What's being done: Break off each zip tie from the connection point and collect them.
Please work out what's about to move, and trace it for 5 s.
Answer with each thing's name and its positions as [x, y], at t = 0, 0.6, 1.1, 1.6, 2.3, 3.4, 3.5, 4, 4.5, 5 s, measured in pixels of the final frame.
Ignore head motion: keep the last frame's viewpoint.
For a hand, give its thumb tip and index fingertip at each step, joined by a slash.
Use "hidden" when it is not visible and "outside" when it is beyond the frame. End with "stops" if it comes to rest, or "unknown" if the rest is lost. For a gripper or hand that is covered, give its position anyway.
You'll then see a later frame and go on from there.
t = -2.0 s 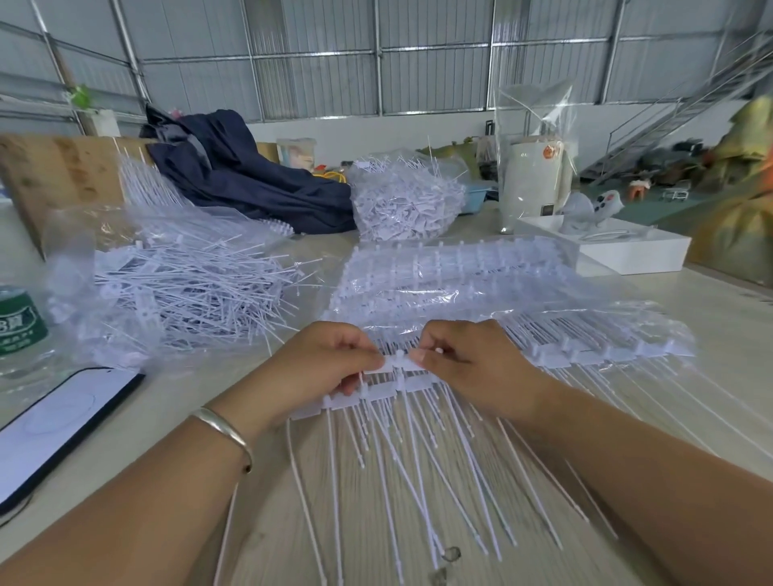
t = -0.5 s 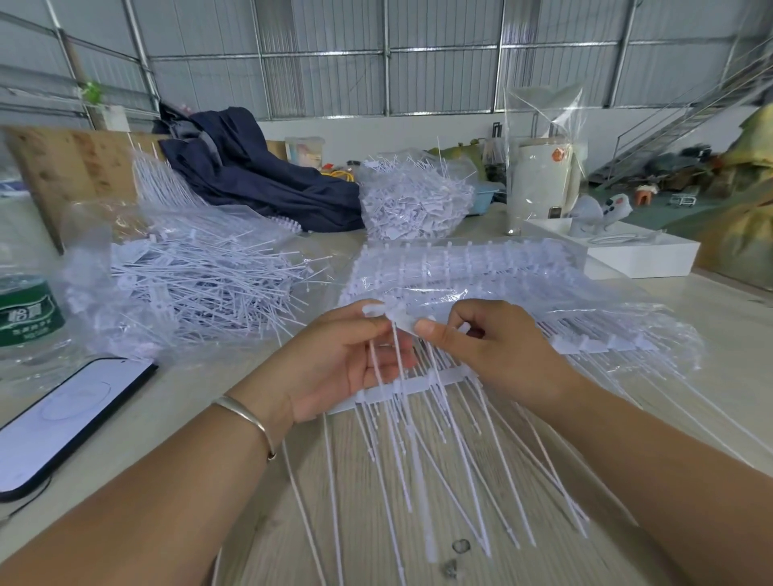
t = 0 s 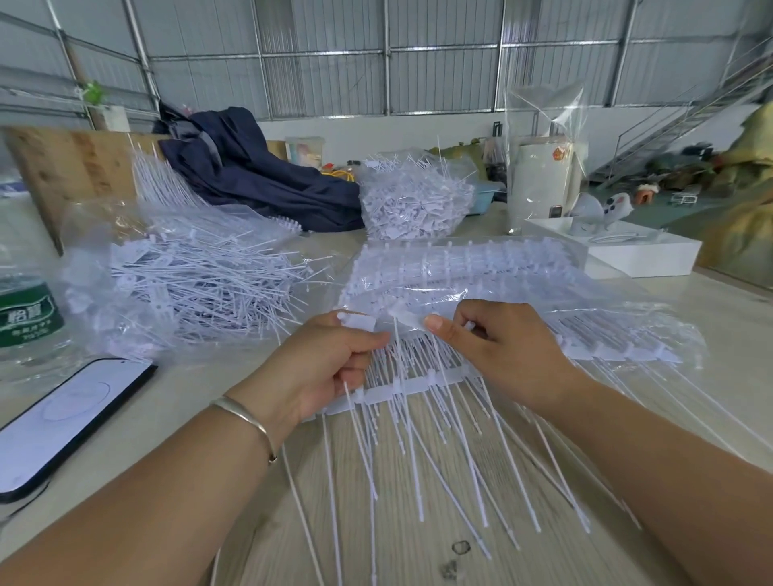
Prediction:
row of white zip ties: [513, 350] [517, 356] [514, 347] [508, 347] [503, 347] [495, 345] [496, 345] [485, 349] [476, 358] [474, 357]
bunch of separated white zip ties: [348, 362] [343, 360] [344, 360] [368, 364] [342, 354] [344, 358] [346, 358] [366, 363] [366, 367] [349, 361]
left hand: [386, 342]/[377, 328] [411, 349]/[405, 344] [397, 340]/[377, 342] [422, 336]/[408, 333] [399, 314]/[357, 315] [401, 338]/[376, 334] [400, 336]/[370, 337] [424, 344]/[417, 333] [422, 338]/[429, 329] [383, 296]/[373, 323]
right hand: [436, 316]/[475, 346] [418, 338]/[451, 349] [436, 314]/[490, 339] [428, 312]/[462, 346] [437, 307]/[474, 336] [436, 323]/[444, 335] [441, 322]/[447, 332] [433, 330]/[451, 346] [438, 320]/[440, 347] [443, 312]/[444, 323]

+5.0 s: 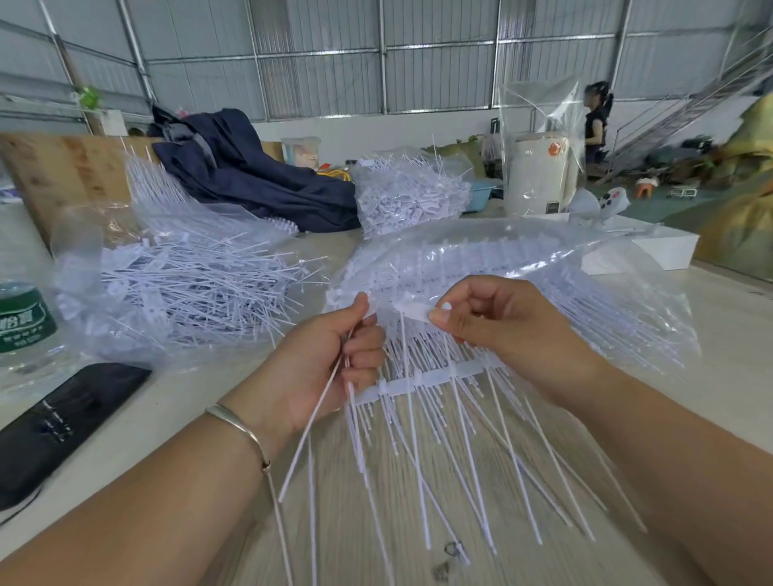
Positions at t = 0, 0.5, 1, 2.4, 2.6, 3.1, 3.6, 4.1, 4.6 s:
bunch of separated white zip ties: [341, 362] [323, 361] [332, 360] [332, 349] [326, 350] [346, 357] [345, 356] [344, 365] [347, 356]
left hand: [374, 296]/[364, 323] [382, 330]/[362, 323] [398, 306]/[376, 333] [368, 278]/[356, 308] [378, 298]/[342, 314] [368, 278]/[375, 323] [419, 332]/[401, 335] [413, 329]/[387, 337] [397, 296]/[366, 323]
right hand: [433, 311]/[435, 322] [428, 321]/[432, 324] [425, 329]/[434, 338] [431, 310]/[443, 322] [440, 307]/[448, 309] [443, 317]/[440, 324] [438, 318]/[442, 317] [442, 316]/[447, 312] [447, 307]/[467, 325]

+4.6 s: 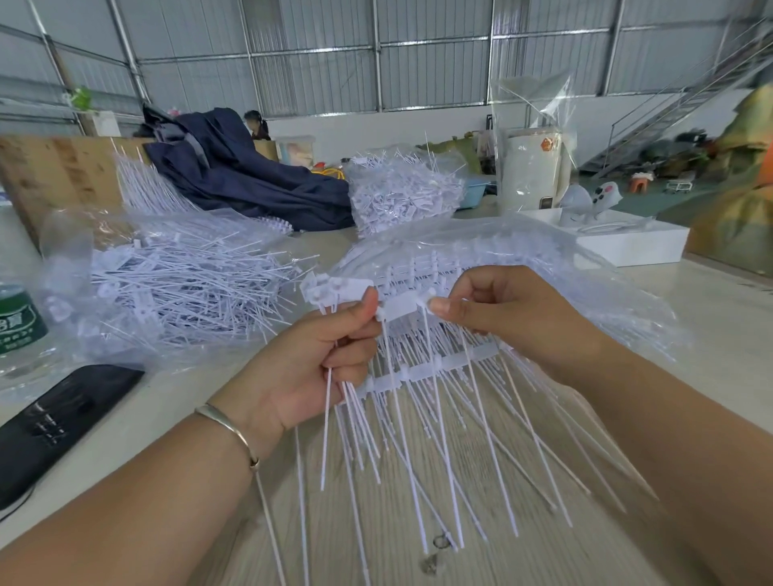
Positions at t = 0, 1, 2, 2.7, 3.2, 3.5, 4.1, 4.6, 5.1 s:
row of white zip ties: [453, 350] [453, 346] [474, 343] [450, 356] [443, 350] [441, 354] [451, 350] [442, 333] [437, 355]
bunch of separated white zip ties: [335, 353] [332, 355] [318, 352] [327, 357] [327, 353] [352, 361] [339, 349] [334, 352] [338, 359]
left hand: [384, 292]/[354, 320] [387, 309]/[363, 325] [374, 328]/[341, 325] [400, 334]/[377, 340] [394, 319]/[351, 324] [413, 331]/[402, 331] [378, 300]/[387, 315] [377, 293]/[357, 318] [382, 285]/[386, 325]
right hand: [434, 303]/[455, 320] [428, 297]/[429, 293] [455, 292]/[452, 294] [425, 312]/[425, 308] [428, 305]/[471, 331] [408, 312]/[433, 345] [423, 304]/[446, 323] [458, 305]/[435, 298] [434, 311]/[405, 300]

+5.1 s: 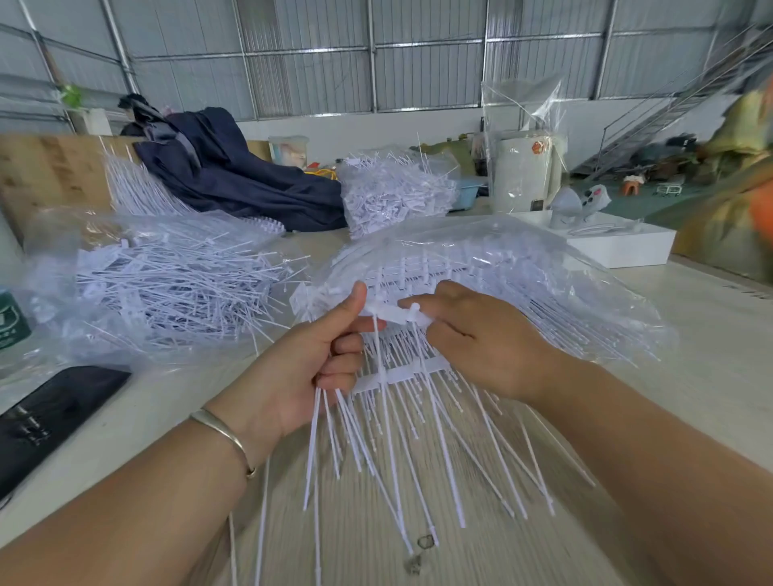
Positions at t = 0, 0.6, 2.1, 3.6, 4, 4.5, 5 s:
row of white zip ties: [425, 356] [424, 355] [453, 335] [421, 355] [432, 353] [424, 359] [412, 363]
bunch of separated white zip ties: [326, 360] [324, 359] [329, 354] [352, 368] [337, 360] [336, 365] [336, 372]
left hand: [370, 286]/[375, 326] [389, 322]/[367, 329] [390, 312]/[352, 323] [409, 324]/[384, 343] [384, 311]/[377, 321] [385, 303]/[368, 332] [408, 334]/[376, 343]
right hand: [423, 312]/[394, 301] [420, 297]/[444, 315] [440, 289]/[450, 297] [410, 326]/[416, 318] [416, 317]/[419, 306] [437, 324]/[420, 310] [421, 333]/[411, 312]

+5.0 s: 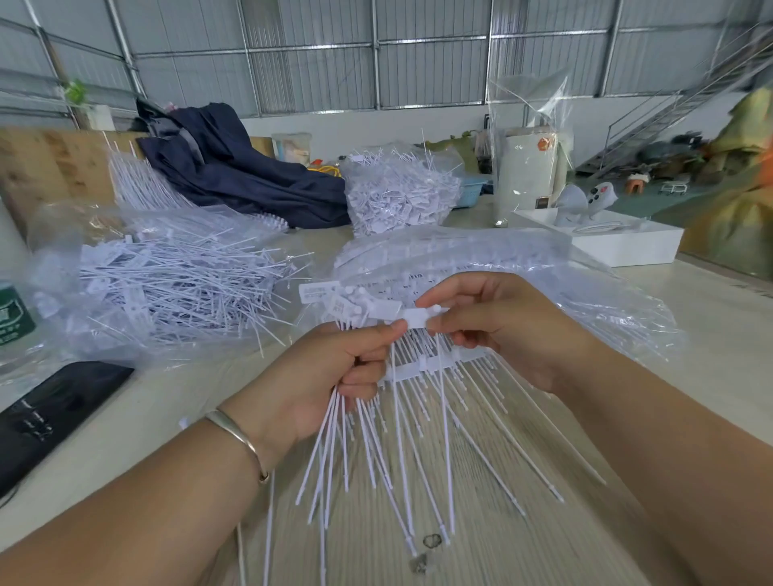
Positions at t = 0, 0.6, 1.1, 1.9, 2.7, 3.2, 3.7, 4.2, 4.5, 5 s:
row of white zip ties: [418, 360] [410, 350] [424, 350] [418, 356] [439, 348] [393, 333] hidden hidden hidden hidden
bunch of separated white zip ties: [341, 369] [335, 359] [352, 361] [342, 361] [326, 348] [350, 350] [297, 307] [302, 282] [264, 216] [121, 188]
left hand: [413, 331]/[381, 340] [402, 315]/[361, 330] [413, 324]/[392, 335] [408, 327]/[375, 343] [390, 319]/[351, 330] [388, 292]/[431, 334] [279, 233]/[291, 279] [345, 242]/[357, 308] [239, 236]/[291, 280] [165, 280]/[208, 295]
right hand: [427, 330]/[417, 309] [439, 309]/[433, 298] [429, 321]/[415, 304] [427, 321]/[414, 318] [440, 307]/[424, 300] [427, 311]/[424, 295] [335, 356]/[331, 345] [342, 344]/[373, 381] [310, 263]/[347, 300] [201, 232]/[191, 216]

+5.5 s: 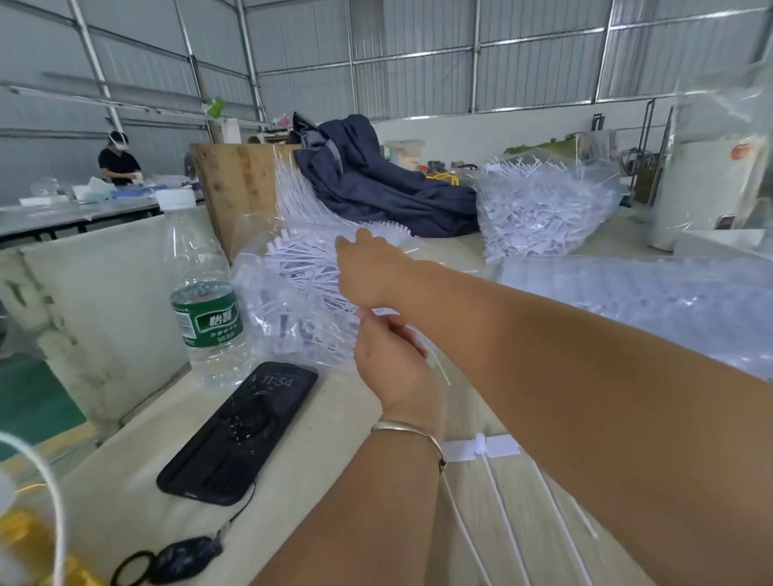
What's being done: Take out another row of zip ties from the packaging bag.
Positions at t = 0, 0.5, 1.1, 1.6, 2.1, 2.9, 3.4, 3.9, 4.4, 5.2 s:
bunch of separated white zip ties: [320, 248] [343, 260] stops
row of white zip ties: [507, 447] [507, 447] [653, 449] [708, 419] outside outside outside outside outside outside
single white zip tie: hidden hidden hidden hidden hidden hidden hidden hidden [620, 428] [559, 404]
left hand: [378, 312]/[395, 326] [545, 354]/[548, 379] [618, 459]/[610, 436] [640, 427]/[633, 417] [707, 401]/[612, 388] [629, 385]/[603, 396] [642, 383]/[603, 396] [707, 404]/[654, 390] [651, 374]/[644, 383] [594, 327]/[608, 381]
right hand: [354, 274]/[346, 250] [541, 261]/[496, 257] [660, 424]/[654, 424] [665, 392]/[725, 384] [751, 329]/outside [627, 397]/[618, 397] [653, 370]/[667, 397] [668, 371]/[662, 396] [675, 355]/[697, 388] [667, 368]/[687, 393]

